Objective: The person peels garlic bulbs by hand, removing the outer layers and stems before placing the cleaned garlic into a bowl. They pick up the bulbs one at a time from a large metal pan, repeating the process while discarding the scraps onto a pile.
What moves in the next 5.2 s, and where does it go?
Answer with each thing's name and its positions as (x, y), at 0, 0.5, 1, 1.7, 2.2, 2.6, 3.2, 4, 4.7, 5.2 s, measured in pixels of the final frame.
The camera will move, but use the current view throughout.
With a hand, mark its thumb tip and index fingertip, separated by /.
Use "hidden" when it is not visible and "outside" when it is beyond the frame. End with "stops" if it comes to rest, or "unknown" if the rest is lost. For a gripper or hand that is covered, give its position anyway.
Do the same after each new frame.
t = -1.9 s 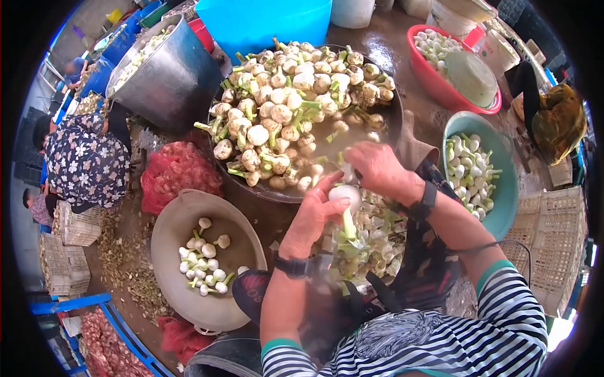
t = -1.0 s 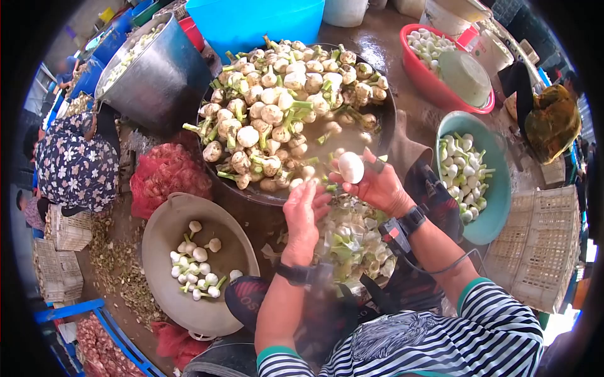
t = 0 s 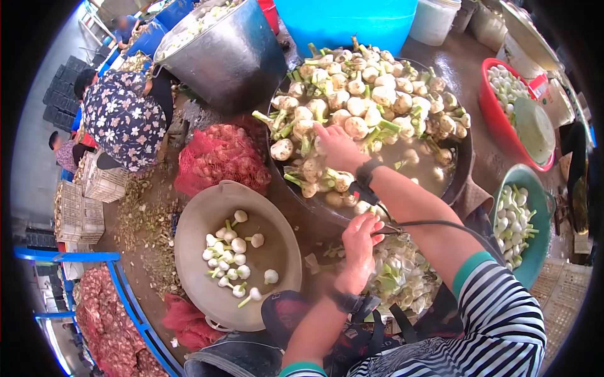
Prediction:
small garlic bulb with green stem: hidden (378, 222) (389, 238) (407, 251) (397, 234) (403, 241) (413, 243) (388, 235) (379, 226) (388, 230)
left hand: (372, 216)/(371, 213) (379, 215)/(381, 206) (411, 243)/(392, 221) (396, 246)/(409, 247) (410, 236)/(404, 222) (387, 218)/(407, 216) (409, 236)/(414, 226) (373, 226)/(403, 206) (369, 210)/(378, 206) (389, 206)/(375, 195)
right hand: (324, 150)/(316, 125) (397, 225)/(382, 199) (401, 239)/(402, 210) (422, 242)/(416, 242) (412, 259)/(406, 256) (429, 263)/(426, 258) (410, 264)/(414, 260) (426, 283)/(423, 276) (419, 217)/(414, 211) (407, 165)/(401, 160)

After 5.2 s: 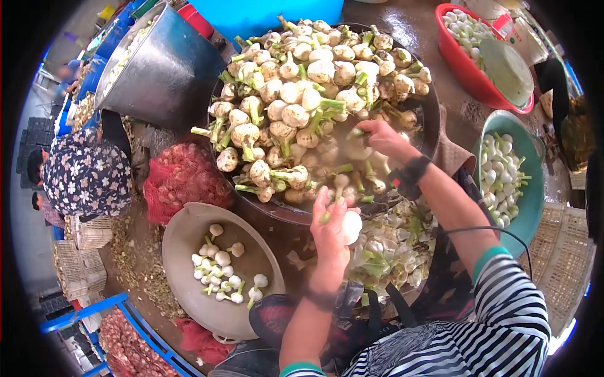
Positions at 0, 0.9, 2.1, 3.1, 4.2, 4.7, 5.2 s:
small garlic bulb with green stem: (348, 226) (362, 267) (360, 271) (372, 300) (370, 278) (372, 269) (369, 264)
garlic bulb with thick green stem: (357, 143) (356, 233) (356, 233) (400, 273) (399, 234) (419, 214) (401, 237)
left hand: (341, 202)/(328, 189) (368, 247)/(354, 217) (330, 240)/(365, 216) (399, 275)/(409, 265) (383, 247)/(385, 238) (381, 239)/(381, 233) (371, 235)/(373, 235)
right hand: (362, 143)/(354, 138) (391, 220)/(381, 215) (402, 250)/(396, 244) (383, 226)/(378, 219) (410, 253)/(408, 233) (444, 216)/(429, 207) (427, 231)/(415, 228)

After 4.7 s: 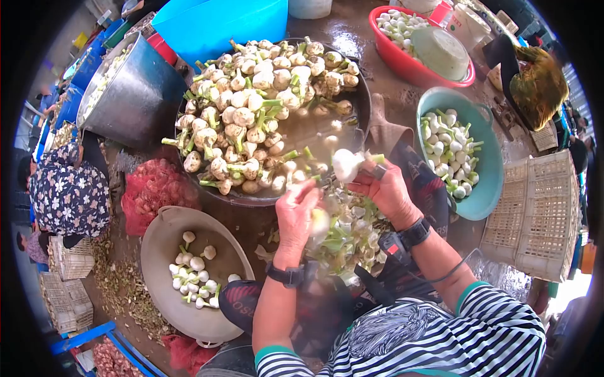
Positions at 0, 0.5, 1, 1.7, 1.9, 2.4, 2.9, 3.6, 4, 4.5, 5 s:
small garlic bulb with green stem: (317, 222) (314, 220) (333, 232) (301, 227) (319, 226) (338, 232) (315, 211) (288, 187) (309, 208) (308, 222) (299, 223)
garlic bulb with thick green stem: (346, 165) (333, 186) (350, 186) (359, 184) (361, 183) (367, 182) hidden hidden hidden hidden hidden
large round garlic bulb: hidden hidden hidden hidden hidden hidden hidden (319, 128) (300, 179) (301, 191) (298, 192)
left hand: (317, 191)/(318, 189) (309, 192)/(313, 195) (353, 187)/(355, 167) (303, 202)/(289, 178) (308, 188)/(313, 177) (340, 204)/(340, 189) (323, 217)/(300, 211) (261, 171)/(285, 164) (313, 187)/(294, 166) (314, 201)/(296, 173) (275, 180)/(312, 176)
right hand: (368, 160)/(356, 159) (356, 175)/(346, 177) (360, 183)/(356, 171) (345, 236)/(345, 230) (332, 212)/(324, 182) (377, 172)/(366, 169) (411, 120)/(404, 105) (318, 125)/(317, 127) (311, 154)/(302, 152) (321, 176)/(310, 165) (327, 177)/(318, 167)

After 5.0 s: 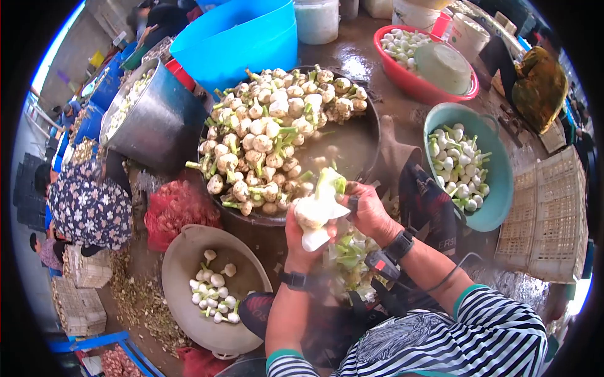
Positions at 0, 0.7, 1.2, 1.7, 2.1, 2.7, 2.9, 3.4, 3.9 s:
small garlic bulb with green stem: (314, 238) (296, 226) (303, 214) (293, 224) (299, 226) (282, 224) (287, 222) (296, 223) (293, 230)
large round garlic bulb: (312, 211) (306, 201) (316, 203) (306, 204) (305, 199) (279, 198) (284, 195) (299, 192) (299, 204)
left hand: (292, 201)/(325, 197) (286, 204)/(289, 201) (310, 202)/(304, 202) (276, 199)/(284, 195) (285, 204)/(295, 194) (262, 203)/(270, 197) (267, 198)/(279, 191) (282, 200)/(287, 200) (277, 202)/(289, 194)
right hand: (338, 197)/(330, 189) (392, 160)/(376, 161) (335, 216)/(332, 206) (380, 183)/(371, 186) (338, 213)/(333, 198) (350, 178)/(346, 172) (341, 228)/(332, 212) (329, 210)/(315, 189) (344, 185)/(343, 187)

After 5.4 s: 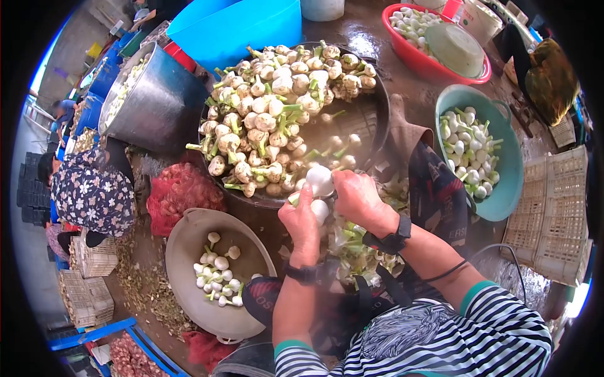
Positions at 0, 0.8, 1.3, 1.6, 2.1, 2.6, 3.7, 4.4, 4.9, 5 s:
large round garlic bulb: (320, 180) (314, 185) (335, 182) (332, 182) (322, 181) (331, 182) (332, 187) (312, 195) (465, 122) (483, 128)
left hand: (308, 185)/(309, 187) (291, 185)/(305, 175) (311, 188)/(322, 187) (312, 191)/(320, 188) (301, 188)/(312, 184) (315, 190)/(320, 188) (305, 189)/(315, 183) (290, 186)/(317, 177) (444, 97)/(444, 103) (419, 98)/(414, 97)
right hand: (343, 192)/(339, 183) (356, 189)/(342, 166) (360, 203)/(350, 174) (356, 200)/(349, 182) (358, 177)/(357, 167) (358, 197)/(352, 184) (360, 213)/(357, 197) (461, 144)/(460, 131) (395, 197)/(392, 190) (397, 176)/(395, 170)

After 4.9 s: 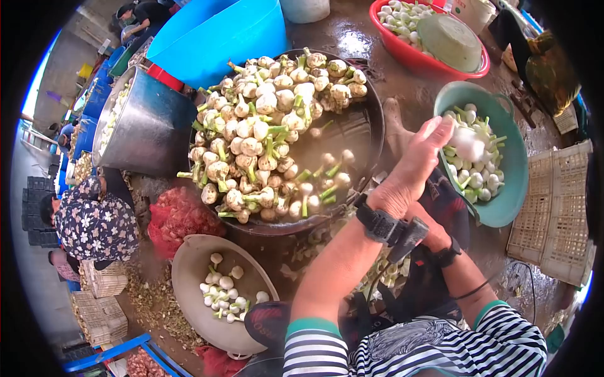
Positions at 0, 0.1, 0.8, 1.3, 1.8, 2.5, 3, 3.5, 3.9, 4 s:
large round garlic bulb: (466, 144) (488, 151) hidden hidden hidden hidden hidden hidden hidden hidden
left hand: (442, 121)/(442, 120) (412, 120)/(408, 114) (331, 145)/(313, 127) (283, 158)/(264, 147) (332, 194)/(317, 172) (306, 154)/(298, 141) (266, 176)/(251, 156) (323, 189)/(320, 170) (258, 205)/(228, 188) (274, 205)/(245, 184)
right hand: (390, 222)/(387, 215) (391, 201)/(389, 194) (328, 115)/(328, 90) (335, 135)/(322, 128) (338, 157)/(331, 150) (311, 142)/(304, 129) (317, 180)/(296, 171) (321, 159)/(324, 151) (281, 155)/(283, 156) (270, 168)/(260, 164)

